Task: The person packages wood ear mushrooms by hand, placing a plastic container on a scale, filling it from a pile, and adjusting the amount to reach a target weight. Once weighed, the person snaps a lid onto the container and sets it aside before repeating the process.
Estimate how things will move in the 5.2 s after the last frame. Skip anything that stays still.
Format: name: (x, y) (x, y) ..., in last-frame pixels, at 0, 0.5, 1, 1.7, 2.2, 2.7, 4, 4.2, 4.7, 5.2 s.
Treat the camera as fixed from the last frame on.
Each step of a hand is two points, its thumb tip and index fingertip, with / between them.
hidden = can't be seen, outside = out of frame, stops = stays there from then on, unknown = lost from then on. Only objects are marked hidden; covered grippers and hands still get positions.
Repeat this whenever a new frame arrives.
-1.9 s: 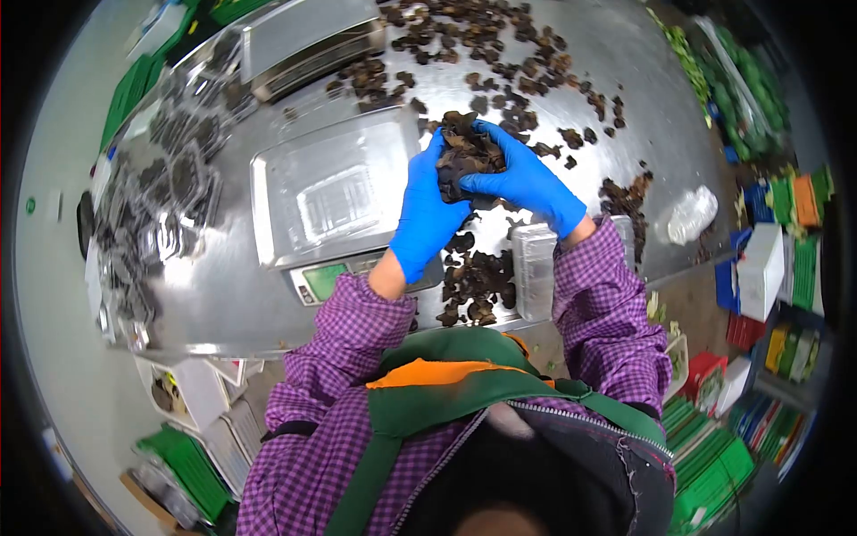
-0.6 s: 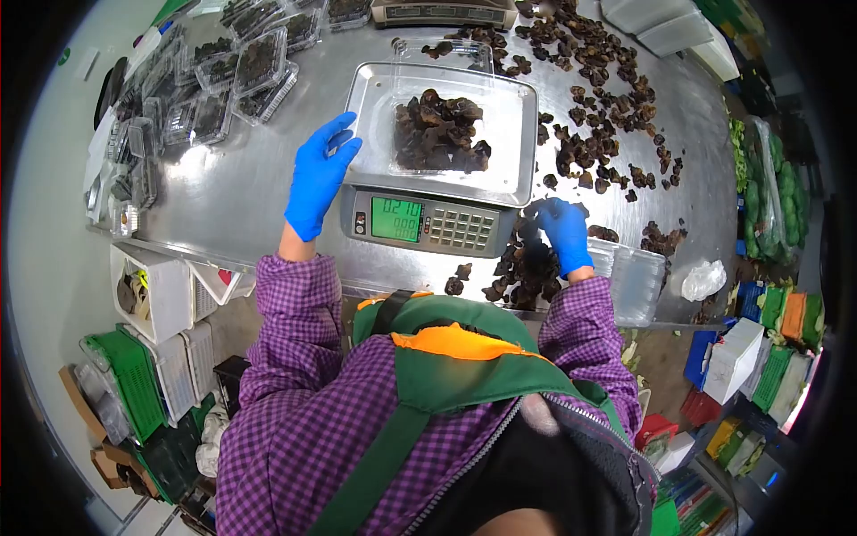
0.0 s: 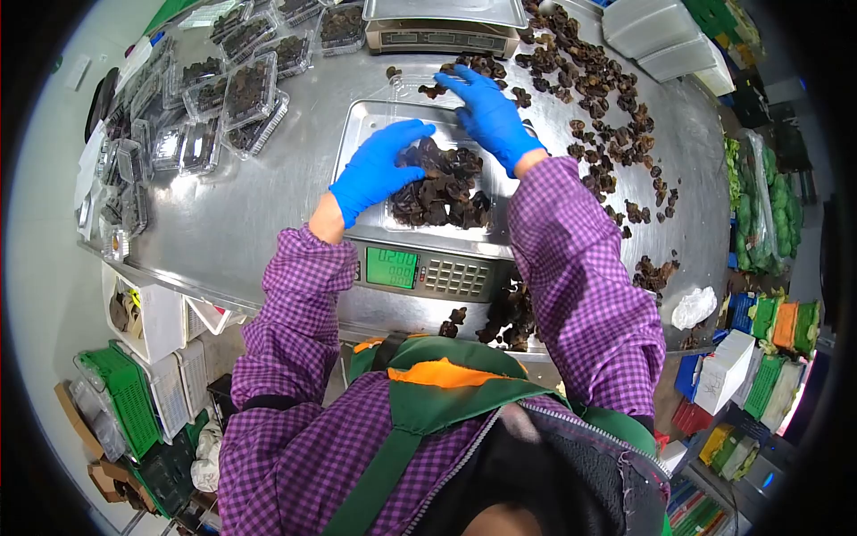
clear plastic clamshell container: (439, 174) (442, 178) (439, 180) (439, 180) (439, 180) (439, 180) (439, 180) (439, 180) (437, 186) (439, 196)
small clump of wood ear mushrooms: (422, 155) (434, 163) (524, 282) hidden hidden hidden hidden hidden hidden hidden
brown wood ear mushroom piece: hidden hidden hidden hidden hidden (461, 182) (470, 244) (500, 236) (462, 195) hidden
left hand: (418, 170)/(431, 130) (403, 169)/(411, 153) (501, 292)/(509, 277) (472, 319)/(485, 301) (438, 197)/(446, 179) (450, 194)/(456, 173) (453, 248)/(461, 228) (390, 197)/(399, 184) (388, 135)/(386, 122) (394, 217)/(378, 175)
right hand: (460, 110)/(439, 79) (469, 112)/(468, 105) (565, 226)/(566, 219) (544, 238)/(542, 227) (499, 240)/(499, 230) (525, 252)/(526, 241) (483, 255)/(475, 237) (505, 251)/(503, 233) (472, 217)/(484, 186) (500, 227)/(497, 215)

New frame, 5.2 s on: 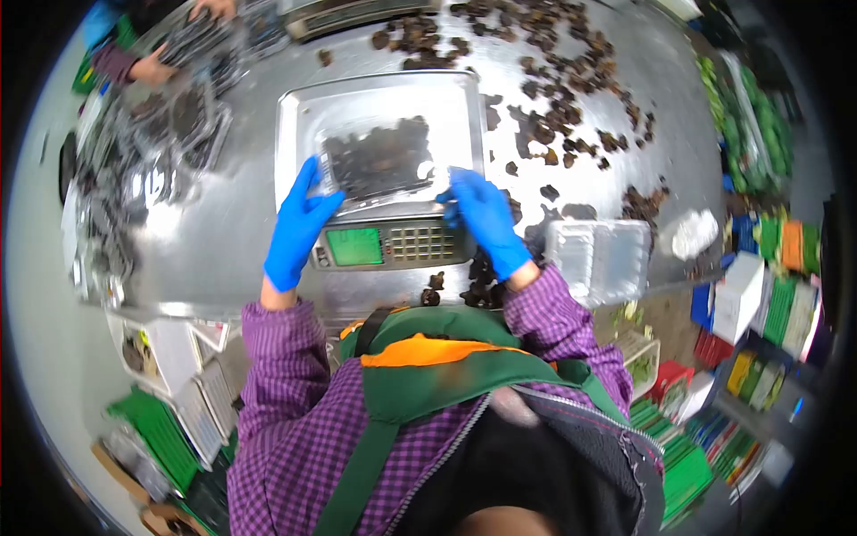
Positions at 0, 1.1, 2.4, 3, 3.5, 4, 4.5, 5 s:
clear plastic clamshell container: (379, 163) (382, 161) (313, 158) (606, 258) (476, 197) hidden hidden hidden
stack of empty clear containers: (599, 259) (596, 263) (590, 241) stops
handful of wood ear mushrooms: (378, 158) (383, 154) (314, 158) (613, 260) (479, 198) hidden hidden hidden
left hand: (335, 196)/(314, 159) (298, 174)/(296, 153) (260, 201)/(271, 163) (576, 280)/(568, 238) (446, 242)/(448, 198) (180, 92)/(212, 70) (499, 15)/outside (499, 37)/outside
right hand: (449, 180)/(447, 169) (553, 267)/(556, 265) (434, 212)/(444, 155) (634, 281)/(640, 259) (567, 223)/(565, 187) (556, 145)/(548, 125) (597, 45)/(624, 42) outside

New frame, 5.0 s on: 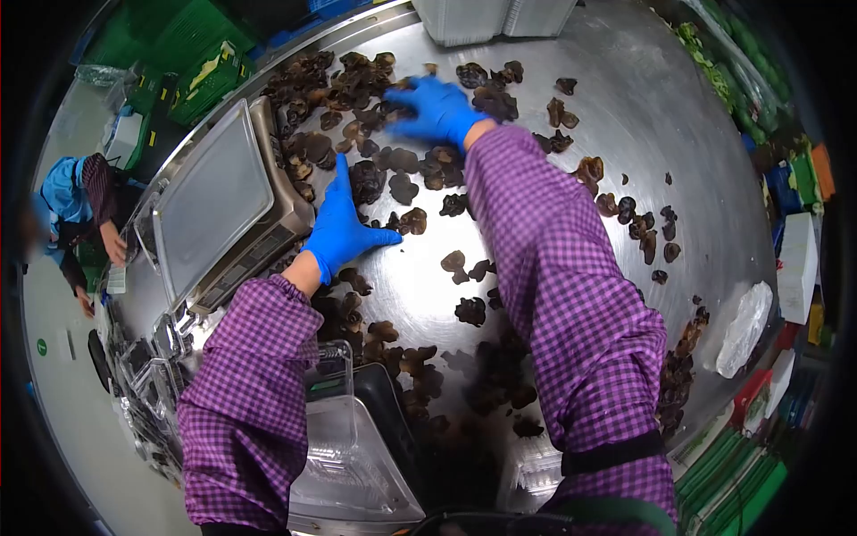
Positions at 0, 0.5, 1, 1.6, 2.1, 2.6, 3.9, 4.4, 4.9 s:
clear plastic clamshell container: (328, 449) (328, 449) (328, 449) (328, 449) (328, 449) (328, 449) (350, 473) (355, 474) (339, 502)
handful of wood ear mushrooms: hidden (456, 259) (405, 297) (290, 474) (334, 519) stops
left hand: (398, 239)/(337, 156) (401, 298)/(381, 192) (427, 368)/(426, 269) (316, 504)/(280, 459) (331, 519)/(279, 502) (287, 531)/(261, 509) (349, 519)/(284, 488) (331, 488)/(337, 485) (300, 513)/(292, 503)
right hand: (392, 131)/(398, 95) (485, 210)/(500, 138) (396, 263)/(394, 236) (270, 473)/(265, 450) (327, 522)/(320, 495) (452, 453)/(450, 437) (359, 484)/(362, 480) (374, 493)/(370, 488) (362, 522)/(347, 514)

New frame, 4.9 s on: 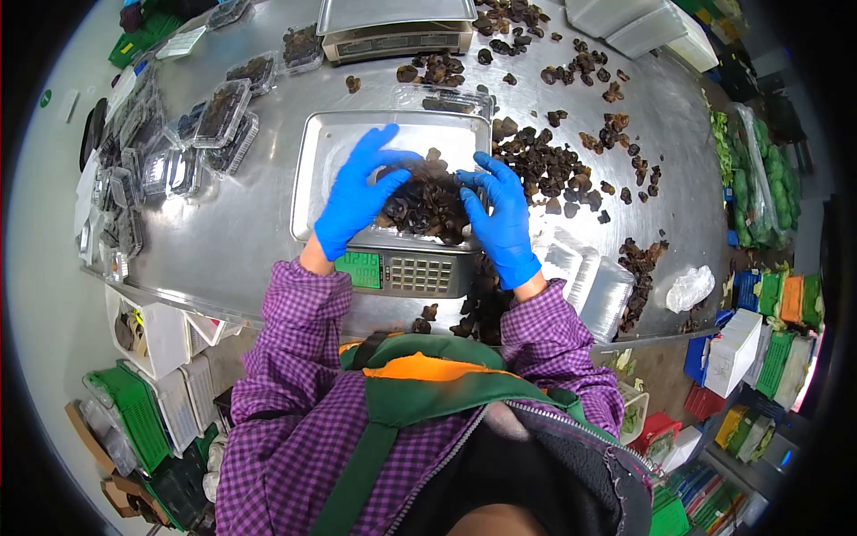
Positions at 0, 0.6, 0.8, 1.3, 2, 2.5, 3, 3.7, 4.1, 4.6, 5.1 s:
clear plastic clamshell container: (428, 194) (422, 194) (423, 193) (428, 190) (430, 189) (429, 197) (414, 187) (403, 192) (403, 192) (385, 163) (222, 113)
clear plastic clamshell container: hidden hidden hidden hidden hidden hidden hidden (589, 271) (635, 285) (510, 164) (384, 191)
handful of wood ear mushrooms: (427, 201) (427, 201) (427, 201) (427, 201) (427, 201) (428, 197) (410, 183) (403, 187) (403, 187) (386, 166) (222, 113)
brown wood ear mushroom piece: (426, 170) (282, 221) (295, 240) hidden hidden hidden hidden hidden hidden hidden hidden
left hand: (401, 177)/(409, 158) (274, 226)/(277, 199) (290, 247)/(301, 228) (454, 316)/(462, 286) (363, 153)/(359, 135) (369, 194)/(364, 164) (363, 218)/(363, 194) (292, 215)/(294, 188) (332, 170)/(331, 148) (338, 154)/(336, 143) (267, 89)/(282, 81)
right hand: (467, 196)/(466, 175) (451, 244)/(470, 197) (443, 248)/(464, 199) (475, 226)/(482, 196) (480, 150)/(485, 139) (504, 228)/(501, 216) (472, 211)/(476, 196) (572, 263)/(571, 265) (642, 285)/(644, 280) (508, 227)/(500, 204) (443, 211)/(447, 158)

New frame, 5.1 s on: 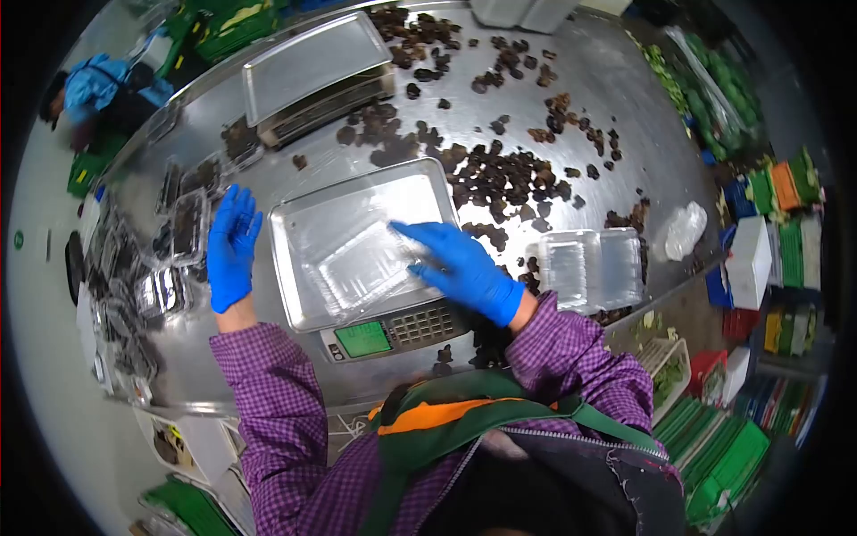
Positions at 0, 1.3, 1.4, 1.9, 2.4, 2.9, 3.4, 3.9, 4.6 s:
handful of wood ear mushrooms: (502, 181) (466, 194) (488, 206) (508, 209) (520, 201) (362, 261) stops
dark wood ear mushroom piece: hidden hidden hidden hidden hidden hidden (311, 287) (271, 330) (392, 383)
left hand: (220, 205)/(231, 190) (517, 326)/(505, 292) (526, 319)/(502, 277) (520, 243)/(482, 188) (536, 236)/(501, 178) (373, 294)/(333, 240) (301, 265)/(296, 239) (249, 302)/(258, 280) (402, 393)/(406, 372)
right hand: (419, 270)/(404, 221) (432, 170)/(431, 165) (466, 185)/(459, 177) (529, 225)/(511, 171) (540, 228)/(517, 170) (387, 277)/(349, 228) (441, 266)/(437, 225) (444, 280)/(437, 251) (469, 287)/(466, 273)

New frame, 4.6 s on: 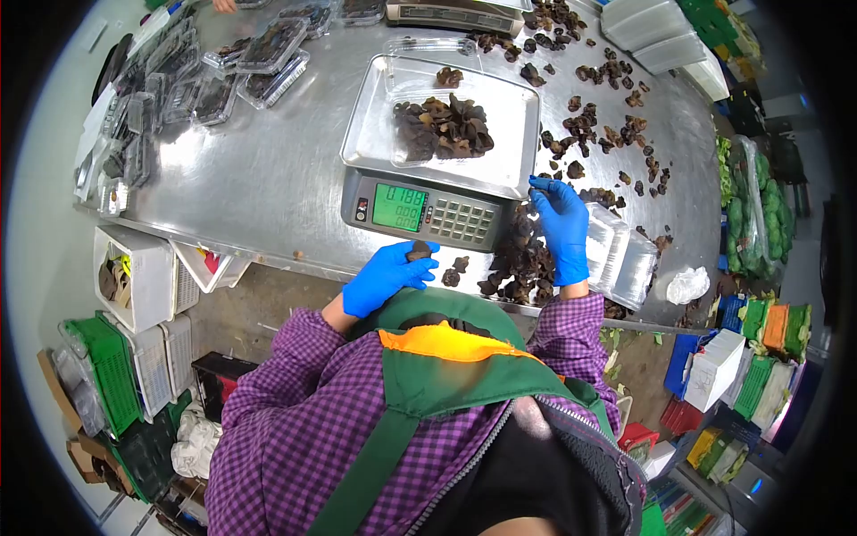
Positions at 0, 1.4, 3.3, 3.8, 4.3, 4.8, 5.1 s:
clear plastic clamshell container: (442, 118) (437, 131) (278, 23) hidden hidden hidden hidden
clear plastic clamshell container: hidden hidden (487, 133) (446, 122) stops
stack of empty clear containers: (620, 257) (620, 257) (620, 257) (632, 258) (671, 186) (659, 184) (659, 184)
handful of wood ear mushrooms: (443, 129) (441, 124) (279, 22) hidden hidden hidden hidden
left hand: (428, 262)/(435, 249) (400, 141)/(382, 102) (244, 56)/(246, 48) (357, 100)/(352, 81) (420, 146)/(408, 118) (518, 294)/(532, 243) (548, 278)/(574, 221)
right hand: (534, 193)/(536, 181) (501, 151)/(493, 149) (550, 165)/(561, 138) (574, 259)/(580, 238) (635, 219)/(633, 208) (609, 269)/(627, 260) (579, 297)/(616, 262)

